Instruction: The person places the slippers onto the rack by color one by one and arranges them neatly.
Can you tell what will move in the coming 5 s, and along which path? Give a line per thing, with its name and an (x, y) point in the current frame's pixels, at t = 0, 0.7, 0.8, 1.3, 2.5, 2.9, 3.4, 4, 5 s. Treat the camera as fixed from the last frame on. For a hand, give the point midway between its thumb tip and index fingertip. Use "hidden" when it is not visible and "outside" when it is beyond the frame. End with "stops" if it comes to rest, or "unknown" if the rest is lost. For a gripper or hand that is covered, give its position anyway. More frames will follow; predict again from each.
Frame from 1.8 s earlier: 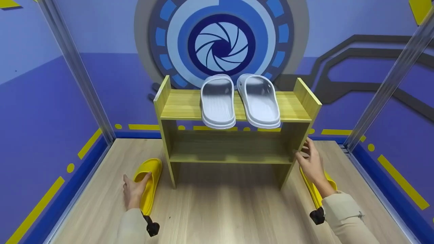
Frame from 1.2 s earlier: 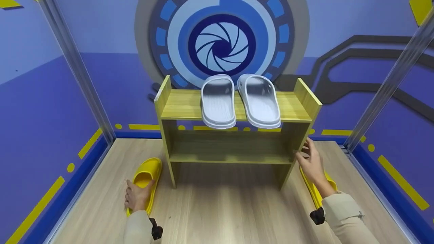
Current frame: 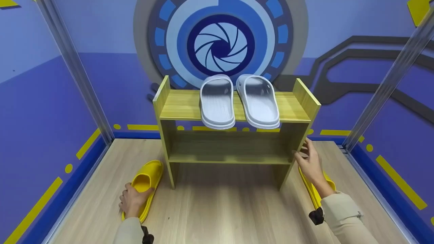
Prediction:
yellow slipper: (144, 188) (139, 192) (136, 192) (134, 201) (167, 195) (181, 185) (191, 175) (194, 162) (197, 155)
left hand: (145, 189) (137, 191) (135, 191) (133, 199) (169, 191) (182, 182) (190, 172) (193, 159) (198, 154)

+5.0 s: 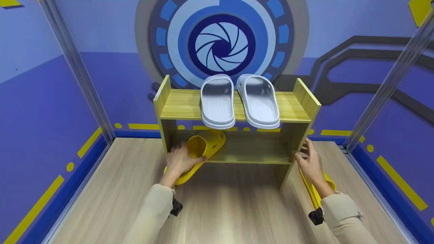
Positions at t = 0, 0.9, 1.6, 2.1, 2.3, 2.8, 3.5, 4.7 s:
yellow slipper: (197, 155) (196, 155) (206, 151) (211, 149) stops
left hand: (198, 154) (180, 173) (197, 169) (206, 167) (207, 167) (193, 156) (170, 136) (171, 141)

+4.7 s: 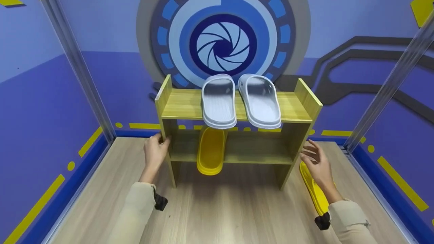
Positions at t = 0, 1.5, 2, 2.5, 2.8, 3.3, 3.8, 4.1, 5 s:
yellow slipper: (319, 190) (319, 190) (319, 190) (320, 188) (320, 188) (319, 187) (311, 186) (314, 190) (320, 199)
right hand: (307, 149) (327, 185) (326, 189) (325, 189) (326, 190) (324, 189) (317, 188) (319, 190) (329, 202)

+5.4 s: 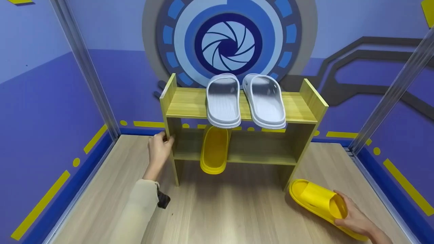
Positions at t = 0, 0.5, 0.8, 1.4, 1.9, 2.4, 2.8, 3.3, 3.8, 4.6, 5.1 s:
yellow slipper: (326, 207) (313, 207) (304, 203) (288, 192) (278, 181) (273, 166) (271, 160) (270, 155) (269, 151) (271, 150) (266, 150)
right hand: (333, 208) (321, 207) (313, 205) (299, 196) (292, 185) (286, 172) (280, 164) (277, 158) (275, 153) (286, 168) (282, 170)

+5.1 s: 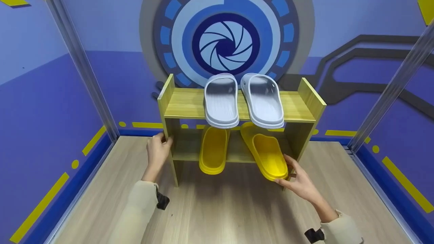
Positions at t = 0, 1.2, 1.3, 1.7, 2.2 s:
yellow slipper: (264, 150) (253, 147) stops
right hand: (281, 169) (265, 167) (266, 167) (280, 166) (310, 165)

